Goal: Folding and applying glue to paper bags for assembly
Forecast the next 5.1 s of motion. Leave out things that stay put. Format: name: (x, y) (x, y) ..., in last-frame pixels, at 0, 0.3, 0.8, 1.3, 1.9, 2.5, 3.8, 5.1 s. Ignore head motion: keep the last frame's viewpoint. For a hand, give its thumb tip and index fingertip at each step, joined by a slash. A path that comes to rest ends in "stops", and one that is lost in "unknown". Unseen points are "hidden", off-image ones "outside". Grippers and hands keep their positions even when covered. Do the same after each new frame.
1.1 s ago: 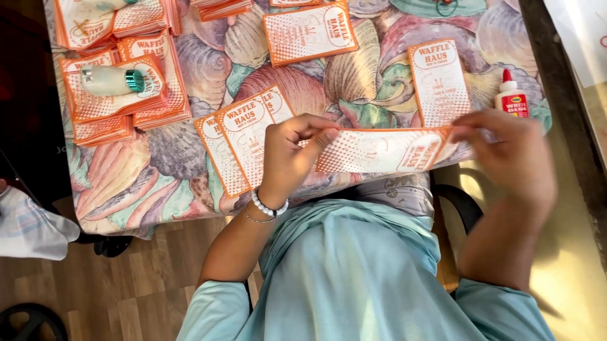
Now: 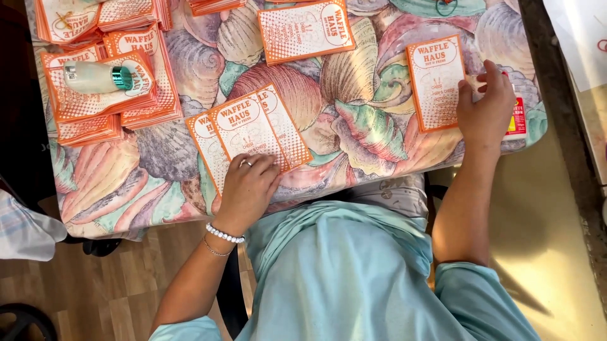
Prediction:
orange and white Waffle Haus paper bag: (249, 135) (272, 124) (332, 117) (389, 105) (382, 99) (366, 107) (365, 107) (368, 97)
white glue bottle with red cap: (515, 114) (515, 114) (515, 114) (515, 114) (515, 114) (515, 114) (515, 114) (538, 112)
left hand: (280, 173)/(277, 172) (296, 161)/(296, 161) (342, 158)/(342, 157) (313, 172)/(309, 138) (355, 158)/(348, 129) (365, 122)/(364, 125) (336, 123)/(328, 94) (326, 182)/(334, 163)
right hand: (466, 81)/(487, 62) (415, 112)/(426, 95) (355, 138)/(362, 117) (414, 121)/(427, 98) (405, 113)/(420, 95) (359, 146)/(376, 128) (395, 110)/(411, 100) (536, 120)/(543, 126)

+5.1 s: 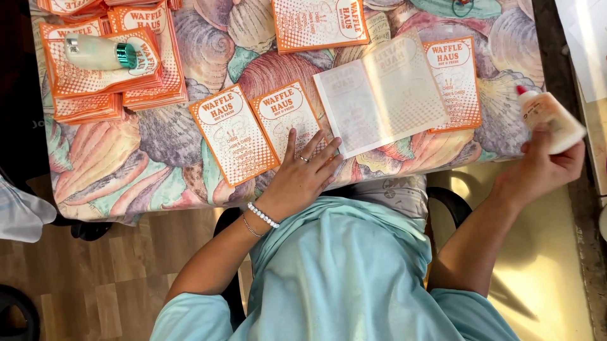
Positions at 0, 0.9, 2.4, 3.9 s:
orange and white Waffle Haus paper bag: (381, 94) (377, 94) (375, 95) (369, 102)
white glue bottle with red cap: (550, 119) (373, 141) (401, 134) (495, 118)
right hand: (544, 128)/(549, 134) (363, 147)/(388, 132) (397, 136)/(416, 124) (495, 113)/(523, 108)

